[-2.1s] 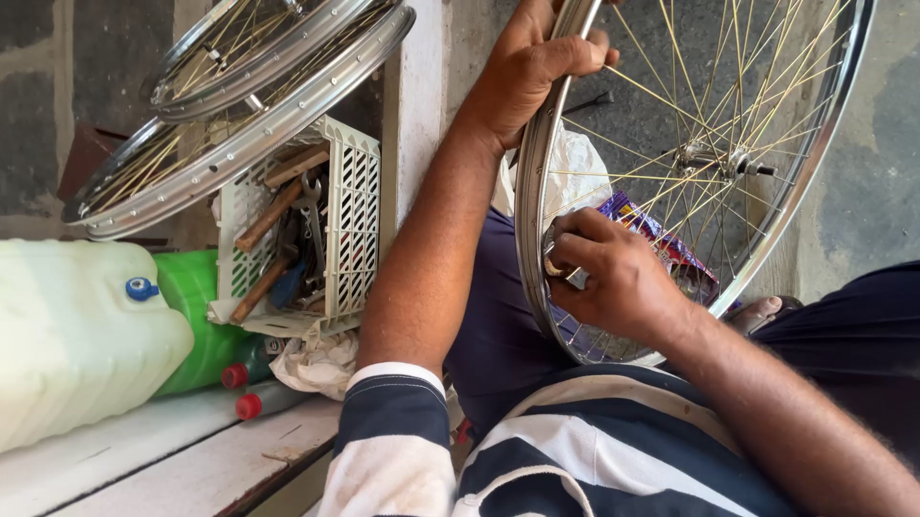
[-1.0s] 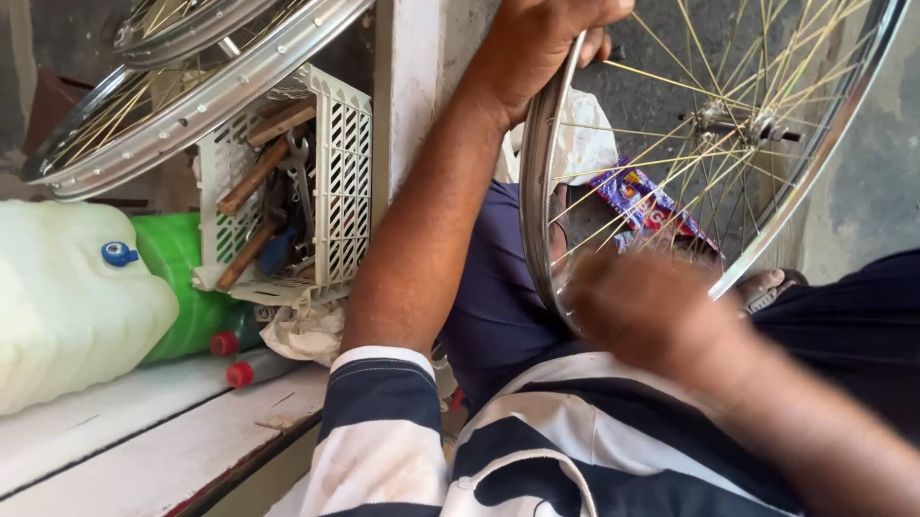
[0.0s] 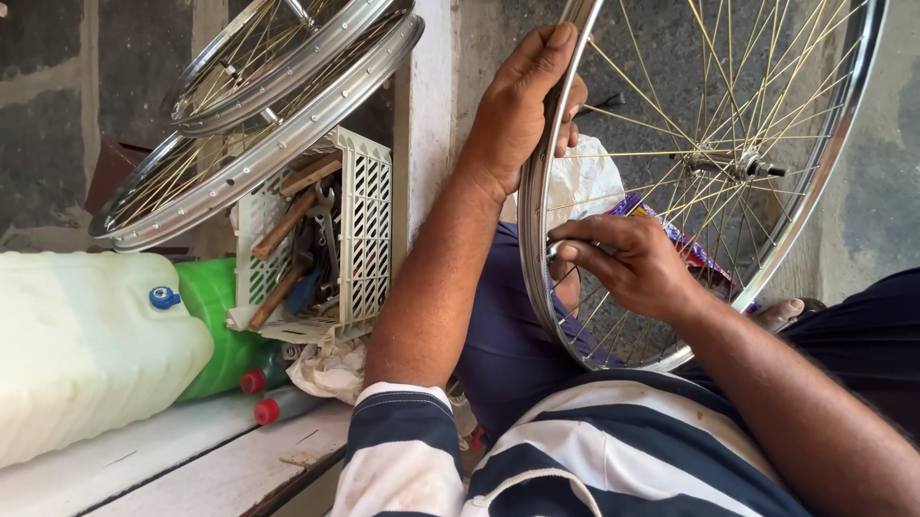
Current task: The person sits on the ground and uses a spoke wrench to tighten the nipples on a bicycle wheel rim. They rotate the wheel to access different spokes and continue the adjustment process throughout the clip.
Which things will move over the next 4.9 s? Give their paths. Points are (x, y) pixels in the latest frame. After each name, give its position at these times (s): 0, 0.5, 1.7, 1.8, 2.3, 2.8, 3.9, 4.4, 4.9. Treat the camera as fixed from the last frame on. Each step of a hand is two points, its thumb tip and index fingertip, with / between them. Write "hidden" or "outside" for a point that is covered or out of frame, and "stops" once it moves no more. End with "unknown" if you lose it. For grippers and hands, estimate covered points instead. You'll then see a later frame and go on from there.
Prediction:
chrome bicycle wheel with gold spokes: (712, 162) (703, 165) (700, 154) (701, 156) (701, 151) (685, 132) (712, 119) (820, 123) (820, 130)
left hand: (560, 39)/(585, 43) (555, 37)/(583, 39) (552, 28)/(583, 38) (554, 34)/(585, 41) (555, 29)/(583, 40) (613, 32)/outside (542, 355)/(546, 360) (534, 321)/(538, 328) (488, 289)/(494, 298)
right hand: (563, 255)/(554, 238) (558, 282)/(552, 241) (574, 259)/(568, 245) (565, 263)/(569, 240) (558, 259)/(568, 236) (606, 212)/(588, 185) (611, 230)/(603, 210) (720, 232)/(704, 191) (756, 166)/(741, 125)

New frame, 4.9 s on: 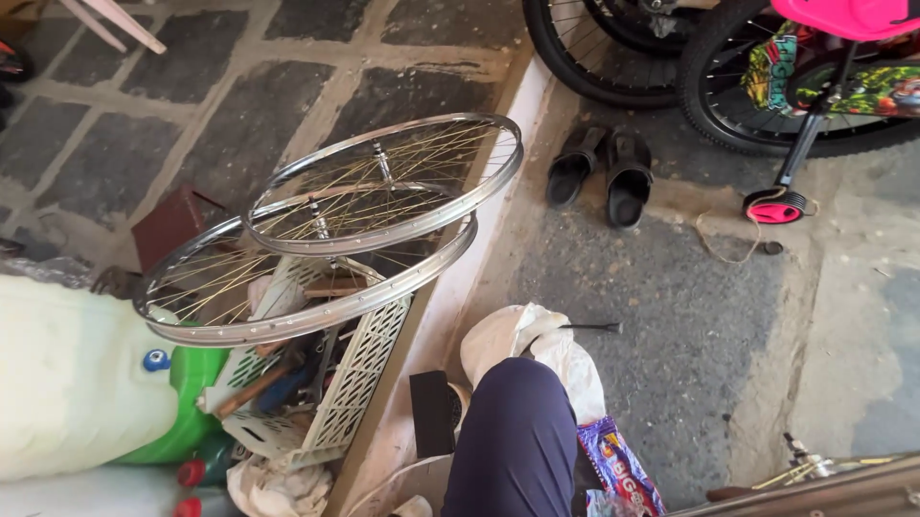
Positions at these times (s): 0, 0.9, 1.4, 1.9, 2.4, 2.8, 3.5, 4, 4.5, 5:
chrome bicycle wheel with gold spokes: (819, 485) (795, 466) outside (725, 468) (743, 468) (752, 464) (787, 514) (732, 494) (749, 498) (761, 501)
small round metal spoke wrench: hidden (757, 475) (613, 488) (662, 468) (655, 482) (651, 477) (650, 499) (624, 502) (653, 505) (659, 504)
left hand: (467, 442)/(467, 453) (448, 446)/(448, 457) (657, 397)/(658, 301) (773, 386)/(807, 263) (814, 333)/(828, 234) (808, 287)/(832, 285) (739, 333)/(761, 348) (784, 331)/(805, 351) (796, 333)/(820, 355) (796, 342)/(822, 354)
right hand: (758, 486)/(753, 437) (742, 486)/(736, 455) (592, 500)/(598, 468) (680, 463)/(669, 444) (642, 481)/(663, 466) (666, 496)/(663, 476) (635, 515)/(658, 504) (628, 514)/(633, 494) (639, 506)/(652, 481) outside/(644, 493)

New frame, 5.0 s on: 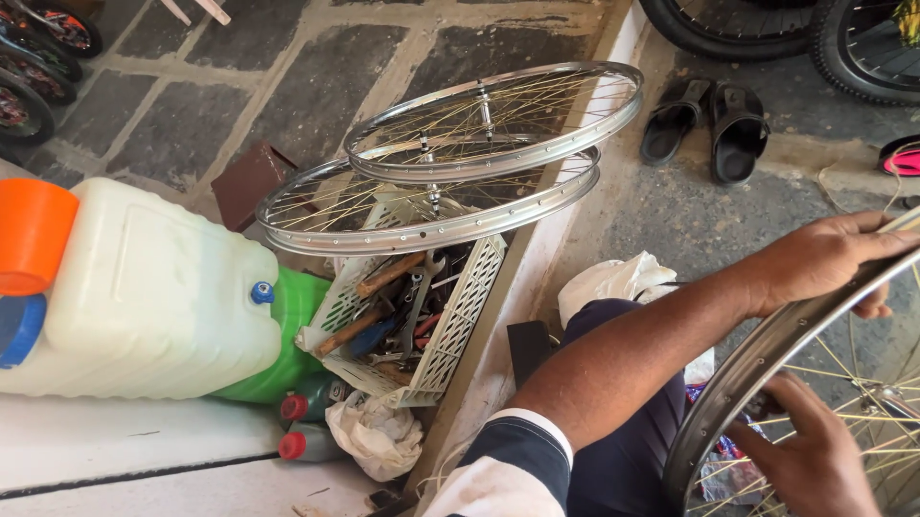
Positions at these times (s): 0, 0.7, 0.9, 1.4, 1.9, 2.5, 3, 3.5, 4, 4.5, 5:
chrome bicycle wheel with gold spokes: (862, 395) (866, 405) (864, 406) (881, 407) (912, 409) (903, 414) (902, 413) (855, 411) (840, 409) (890, 412) (913, 412)
small round metal spoke wrench: (756, 406) (746, 413) (743, 416) (716, 414) (715, 404) (711, 405) (708, 407) (714, 424) (732, 414) (731, 407) (734, 398)
left hand: (900, 236)/outside (890, 241)/(908, 257) (888, 242)/(903, 259) (839, 252)/(855, 262) (840, 241)/(862, 263) (834, 246)/(821, 291) (829, 242)/(805, 295) (850, 261)/(870, 267) (874, 257)/(901, 267) (856, 260)/(888, 239) (853, 250)/(885, 238)
right hand: (734, 427)/(739, 398) (722, 429)/(730, 396) (723, 422)/(741, 400) (692, 430)/(708, 396) (695, 436)/(714, 382) (708, 432)/(714, 409) (700, 428)/(712, 403) (717, 438)/(731, 413) (720, 429)/(738, 402) (744, 426)/(742, 409) (739, 417)/(736, 389)

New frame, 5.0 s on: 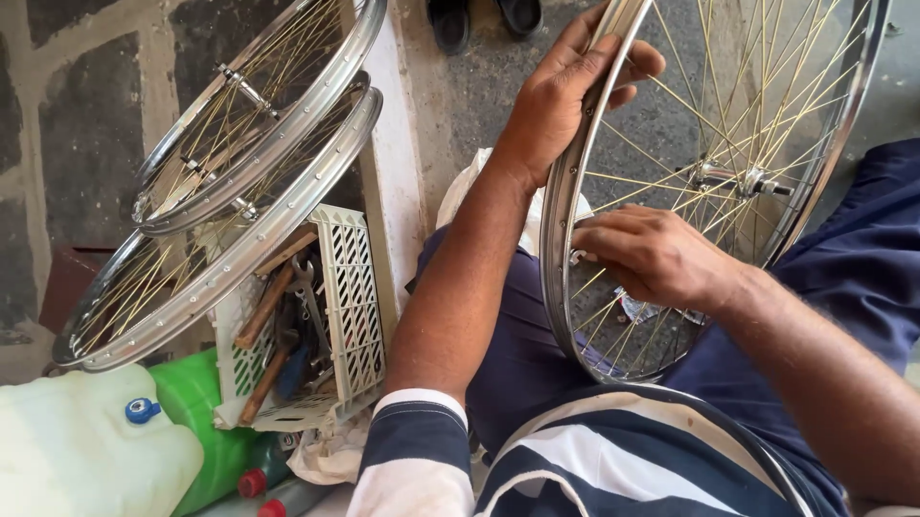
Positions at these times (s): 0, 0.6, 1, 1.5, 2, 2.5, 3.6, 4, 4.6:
chrome bicycle wheel with gold spokes: (722, 175) (703, 171) (683, 193) (701, 187) (709, 184) (708, 182) (732, 184) (733, 185) (692, 209)
small round metal spoke wrench: (581, 251) (603, 245) (616, 242) (612, 247) (625, 251) (600, 249) (578, 272) (580, 275) (613, 267)
left hand: (604, 44)/(631, 9) (619, 41)/(650, 27) (640, 11)/outside (661, 4)/outside (667, 12)/outside (645, 21)/(675, 14) (608, 55)/(642, 46) (603, 56)/(638, 52) (651, 53)/(672, 25)
right hand: (594, 265)/(577, 244) (621, 250)/(603, 223) (625, 259)/(609, 233) (616, 273)/(614, 232) (646, 283)/(632, 262) (615, 271)/(605, 257) (578, 291)/(573, 272) (575, 281)/(597, 277) (619, 279)/(613, 254)

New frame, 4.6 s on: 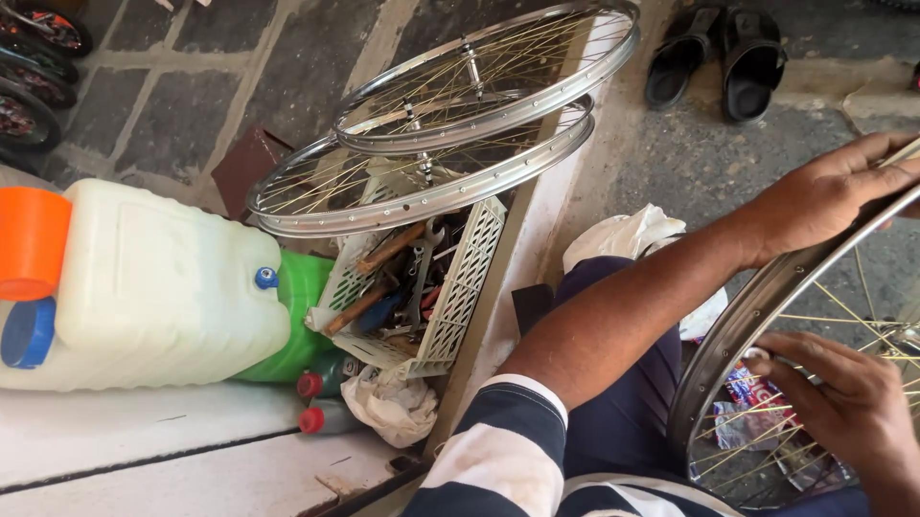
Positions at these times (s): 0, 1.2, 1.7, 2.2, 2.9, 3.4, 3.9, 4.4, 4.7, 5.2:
chrome bicycle wheel with gold spokes: (870, 342) outside outside outside outside outside outside outside outside outside
small round metal spoke wrench: (755, 358) (715, 346) (720, 348) (730, 352) (719, 351) (726, 348) (719, 369) (770, 375) (758, 364) (732, 337)
left hand: (900, 170)/outside (870, 155)/(906, 151) (852, 159)/(893, 158) (847, 169)/(882, 180) (856, 165)/(883, 179) (858, 164)/(905, 164) (874, 157)/(918, 155) (875, 144)/(896, 178) (860, 156)/(848, 217) (853, 164)/(836, 227)
right hand: (758, 372)/(761, 346) (702, 374)/(733, 356) (711, 364)/(721, 341) (731, 379)/(735, 353) (706, 372)/(709, 340) (719, 378)/(731, 363) (706, 388)/(730, 377) (772, 384)/(787, 363) (758, 375)/(776, 353) (743, 334)/(749, 323)

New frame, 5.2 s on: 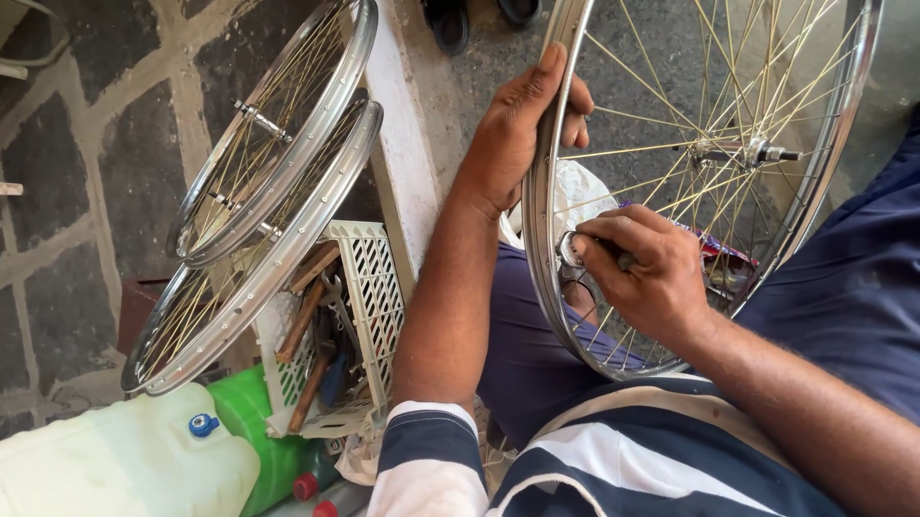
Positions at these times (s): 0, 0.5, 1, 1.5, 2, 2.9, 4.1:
chrome bicycle wheel with gold spokes: (714, 152) (711, 150) (711, 155) (680, 167) (704, 161) (727, 146) (739, 163)
small round metal spoke wrench: (572, 250) (568, 264) (563, 258) (602, 245) (605, 243) (576, 248) (583, 251)
left hand: (547, 55)/(585, 108) (546, 54)/(585, 102) (544, 58)/(583, 106) (579, 53)/(623, 91) (603, 41)/(646, 84) (555, 50)/(592, 103) (586, 58)/outside
right hand: (578, 244)/(580, 228) (581, 257)/(565, 249) (570, 279)/(570, 257) (589, 263)/(587, 234) (591, 271)/(579, 236) (576, 271)/(570, 231) (592, 261)/(581, 241)

